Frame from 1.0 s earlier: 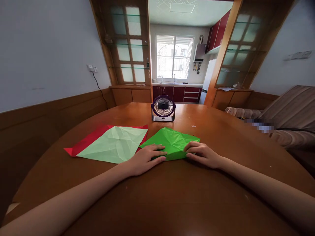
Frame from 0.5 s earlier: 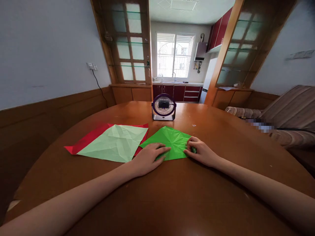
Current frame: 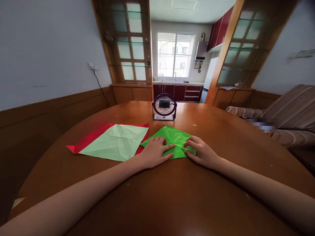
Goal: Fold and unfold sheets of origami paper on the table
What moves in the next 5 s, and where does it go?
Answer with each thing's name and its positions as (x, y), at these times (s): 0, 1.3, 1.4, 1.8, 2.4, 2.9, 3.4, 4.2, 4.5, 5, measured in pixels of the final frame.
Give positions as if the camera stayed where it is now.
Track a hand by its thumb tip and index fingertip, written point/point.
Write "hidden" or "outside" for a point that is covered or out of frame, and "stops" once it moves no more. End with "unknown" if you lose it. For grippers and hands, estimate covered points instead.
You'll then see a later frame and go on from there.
bright green origami paper: (171, 142) (177, 141) (179, 143) (187, 160) (177, 161) (175, 163) stops
left hand: (173, 155)/(175, 146) (170, 154)/(175, 153) (169, 152)/(173, 153) (160, 149)/(168, 155) (167, 151)/(170, 147) (166, 151)/(166, 141) (167, 151)/(170, 141) (168, 153)/(173, 142) stops
right hand: (186, 151)/(184, 150) (195, 159)/(192, 163) (194, 159)/(191, 163) (188, 134)/(188, 137) (181, 140)/(181, 137) (181, 151)/(173, 143) (180, 157)/(172, 150) (183, 161)/(171, 150) (185, 164)/(174, 152) (182, 161)/(175, 150)

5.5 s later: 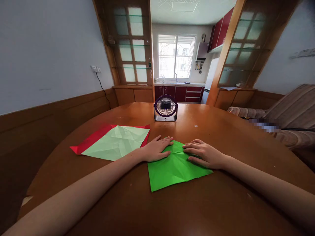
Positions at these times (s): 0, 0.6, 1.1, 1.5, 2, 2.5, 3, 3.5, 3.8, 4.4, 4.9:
bright green origami paper: (175, 165) (183, 154) (173, 145) (173, 145) (173, 144) (171, 148) (172, 147) (172, 141) stops
left hand: (171, 154)/(175, 142) (166, 147)/(165, 145) (167, 161)/(166, 152) (166, 163)/(168, 153) (165, 161)/(169, 157) (165, 177)/(173, 156) (165, 166)/(169, 157) (159, 147)/(157, 151) (157, 146)/(155, 148) (157, 146)/(154, 144) (174, 145)/(175, 141)
right hand: (190, 160)/(183, 154) (194, 149)/(189, 148) (183, 158)/(178, 153) (184, 165)/(177, 158) (186, 164)/(178, 159) (191, 156)/(185, 155) (192, 157)/(188, 155) (190, 145)/(193, 152) (188, 144)/(195, 151) (188, 144)/(191, 149) (188, 144)/(191, 149)

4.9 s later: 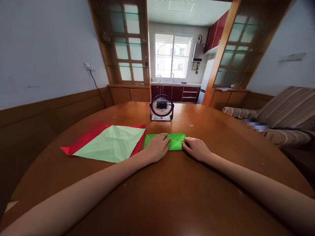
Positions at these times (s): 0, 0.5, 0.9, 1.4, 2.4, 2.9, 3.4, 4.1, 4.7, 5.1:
right hand: (183, 144)/(186, 148) (183, 148)/(177, 145) (182, 154)/(175, 151) (177, 158)/(168, 151) (186, 156)/(179, 154) (191, 153)/(186, 155) (192, 151)/(188, 155) (191, 152)/(189, 155) (190, 159)/(186, 159) (190, 162)/(180, 156)

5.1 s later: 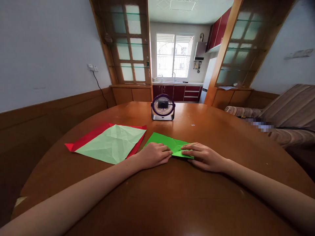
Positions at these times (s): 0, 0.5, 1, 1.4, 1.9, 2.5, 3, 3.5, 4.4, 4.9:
bright green origami paper: (171, 146) (171, 148) (170, 150) (167, 150) stops
left hand: (171, 156)/(171, 156) (173, 153)/(177, 145) (174, 155)/(176, 144) (171, 159)/(174, 146) (169, 161)/(173, 146) (167, 159)/(173, 146) (170, 160)/(174, 147) (172, 161)/(175, 147) stops
right hand: (191, 161)/(181, 155) (193, 165)/(181, 162) (191, 163)/(181, 162) (188, 153)/(187, 159) (175, 144)/(179, 149) (176, 146)/(176, 143) (175, 147)/(173, 146) (175, 147)/(175, 146) (178, 145)/(177, 146) (178, 158)/(172, 159)

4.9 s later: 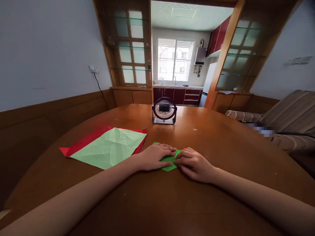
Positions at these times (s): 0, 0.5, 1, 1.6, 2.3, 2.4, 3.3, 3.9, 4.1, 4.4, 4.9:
bright green origami paper: (166, 157) (166, 158) (167, 157) (172, 157) (174, 157) (174, 157) (169, 156) (169, 155) (170, 154) (172, 149) (179, 158)
left hand: (174, 165)/(178, 155) (173, 172)/(178, 156) (171, 173)/(178, 155) unknown
right hand: (181, 166)/(174, 167) (181, 168)/(174, 169) (181, 174)/(174, 173) (198, 162)/(197, 165) (203, 152)/(197, 154) (199, 157)/(192, 157) (195, 165)/(184, 161) (199, 162)/(197, 166) (199, 159)/(199, 165) (199, 158)/(197, 163) (184, 151)/(180, 149)

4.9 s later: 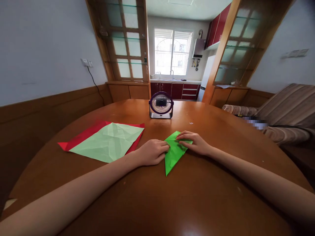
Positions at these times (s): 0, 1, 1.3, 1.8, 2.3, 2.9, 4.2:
left hand: (165, 153)/(166, 154) (171, 157)/(173, 152) (169, 156)/(172, 152) (166, 157)/(172, 152) stops
right hand: (180, 144)/(176, 142) (181, 145)/(178, 147) (179, 141)/(177, 140) (176, 144)/(177, 140) (178, 142)/(178, 139) (184, 147)/(178, 142) (185, 159)/(173, 152)

